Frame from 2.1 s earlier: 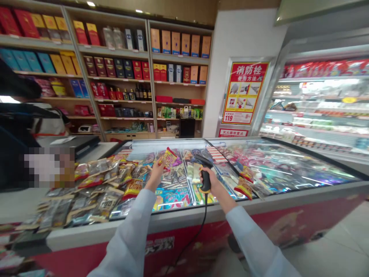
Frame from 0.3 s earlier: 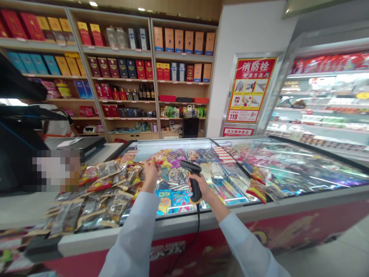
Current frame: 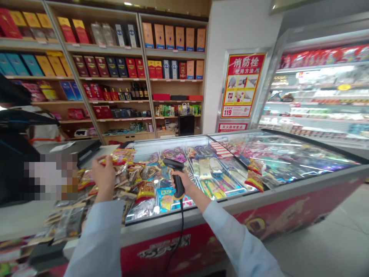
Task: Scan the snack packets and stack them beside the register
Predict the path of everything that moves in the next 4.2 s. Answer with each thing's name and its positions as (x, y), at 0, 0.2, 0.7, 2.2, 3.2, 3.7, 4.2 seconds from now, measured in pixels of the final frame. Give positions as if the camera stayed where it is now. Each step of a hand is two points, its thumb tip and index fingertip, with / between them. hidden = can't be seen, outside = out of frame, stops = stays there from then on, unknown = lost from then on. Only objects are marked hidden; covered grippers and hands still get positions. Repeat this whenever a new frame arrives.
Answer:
black and yellow barcode scanner: (178, 178) (165, 179) (161, 186) (270, 167) (276, 176) (275, 176) (274, 172)
red and yellow snack packet: (120, 157) (107, 172) (105, 172) (108, 174) stops
red and yellow snack packet: (254, 181) (254, 181) (254, 181) (254, 181) (253, 177) (251, 177) (239, 167)
left hand: (106, 158)/(102, 159) (105, 167)/(94, 169) (115, 177)/(104, 169) (240, 169)/(234, 157) (250, 185)/(250, 177) (253, 187)/(253, 173) (239, 173)/(238, 162)
right hand: (172, 172)/(172, 175) (161, 174)/(161, 177) (156, 180)/(157, 185) (266, 161)/(265, 163) (271, 169)/(269, 171) (270, 169)/(269, 172) (268, 166)/(270, 169)

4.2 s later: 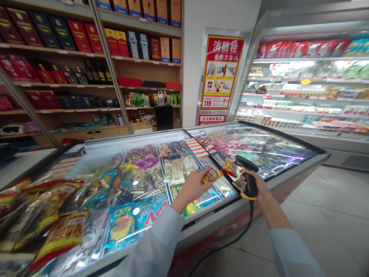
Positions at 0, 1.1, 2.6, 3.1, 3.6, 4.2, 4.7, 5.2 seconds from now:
black and yellow barcode scanner: (249, 178) (170, 181) (169, 183) (165, 185) (109, 199) (83, 221) (89, 217) (112, 206)
red and yellow snack packet: (210, 175) (125, 168) (130, 168) (122, 167) outside outside outside outside
left hand: (209, 185)/(210, 168) (134, 170)/(123, 162) (139, 177)/(126, 162) (130, 176)/(115, 158) outside outside outside outside
right hand: (243, 171)/(245, 174) (165, 174)/(164, 179) (164, 177)/(165, 184) (160, 178)/(161, 184) (104, 190)/(104, 197) (81, 209)/(78, 221) (87, 206)/(83, 216) (110, 195)/(108, 203)

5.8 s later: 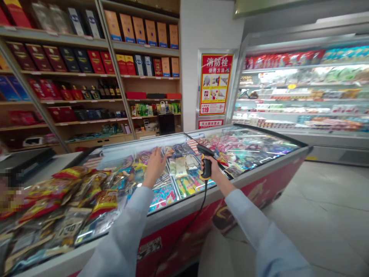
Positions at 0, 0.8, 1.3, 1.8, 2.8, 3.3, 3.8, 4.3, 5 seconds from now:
black and yellow barcode scanner: (206, 162) (247, 160) (244, 161) (242, 162) (169, 186) (168, 188) (149, 174) (121, 189) (119, 191)
red and yellow snack packet: (222, 160) (223, 156) (222, 158) (208, 146) (137, 164) (141, 167) (79, 151) (78, 173) (81, 172)
left hand: (165, 155)/(162, 147) (230, 164)/(230, 158) (224, 163)/(226, 157) (211, 148)/(210, 145) (137, 169)/(137, 163) (140, 171)/(136, 164) (75, 153)/(70, 148) (68, 174)/(62, 165) (69, 176)/(66, 168)
right hand: (205, 157)/(204, 159) (245, 155)/(245, 157) (242, 156)/(242, 158) (239, 156)/(239, 159) (165, 178)/(165, 183) (165, 179)/(163, 183) (147, 166)/(146, 172) (119, 182)/(117, 190) (119, 184)/(116, 190)

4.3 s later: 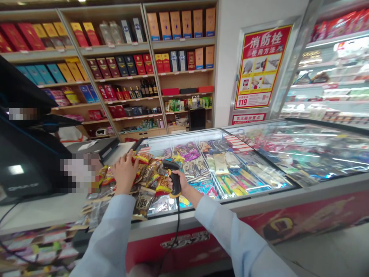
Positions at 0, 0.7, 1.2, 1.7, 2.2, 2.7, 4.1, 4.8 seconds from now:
black and yellow barcode scanner: (174, 177) (173, 178) (178, 175) (239, 159) (329, 167) (336, 168) hidden (244, 177)
brown and clear snack packet: (306, 178) (306, 178) (306, 178) (306, 178) (306, 178) (307, 176) hidden (196, 155)
left hand: (137, 159)/(132, 151) (138, 160)/(135, 154) (137, 163)/(132, 155) (197, 152)/(194, 142) (270, 169)/(269, 159) (313, 188)/(307, 175) unknown
right hand: (172, 171)/(171, 177) (172, 173)/(170, 177) (176, 168)/(174, 175) (237, 154)/(235, 157) (326, 160)/(324, 162) (332, 162)/(329, 163) unknown

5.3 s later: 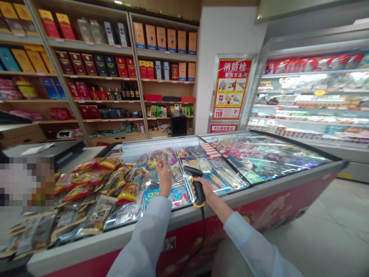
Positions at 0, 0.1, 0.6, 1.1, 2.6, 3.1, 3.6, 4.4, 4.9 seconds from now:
black and yellow barcode scanner: (197, 186) (197, 187) (197, 188) (185, 178) (158, 179) (162, 168) (164, 172) stops
red and yellow snack packet: (108, 163) (108, 163) (108, 163) (108, 163) (108, 163) (104, 161) (123, 162) (131, 154) (131, 154)
brown and clear snack packet: (160, 159) (160, 159) (161, 159) (128, 150) (101, 166) hidden hidden hidden hidden
left hand: (171, 169)/(166, 156) (170, 170)/(165, 157) (170, 170)/(166, 157) (140, 160)/(129, 146) (109, 170)/(109, 162) (121, 161)/(120, 154) (130, 162)/(122, 155) (135, 159)/(124, 146) (134, 159)/(125, 147)
right hand: (194, 179)/(194, 184) (194, 180)/(194, 185) (194, 180)/(193, 184) (182, 171)/(182, 176) (159, 172)/(155, 176) (159, 163)/(159, 167) (162, 165)/(160, 169) (160, 165)/(159, 169) (159, 166)/(160, 171)

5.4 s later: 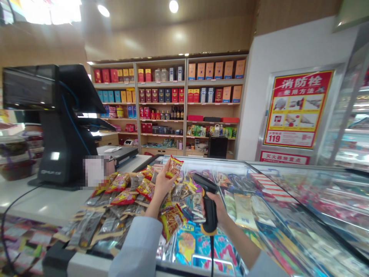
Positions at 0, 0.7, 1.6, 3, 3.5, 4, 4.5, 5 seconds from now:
black and yellow barcode scanner: (209, 204) (211, 196) (367, 245) outside outside (244, 207) (192, 210) (191, 215)
red and yellow snack packet: (174, 167) (178, 167) (296, 227) (324, 255) stops
left hand: (175, 174)/(171, 160) (180, 173)/(174, 157) (307, 241)/(267, 206) outside/(314, 233) (296, 217)/(279, 200) (187, 185)/(182, 176) (153, 191)/(150, 180) (154, 195)/(148, 183)
right hand: (206, 191)/(202, 198) (208, 184)/(205, 192) (362, 231)/(354, 234) outside/(357, 240) outside (242, 196)/(238, 203) (192, 198)/(187, 205) (190, 202)/(185, 215)

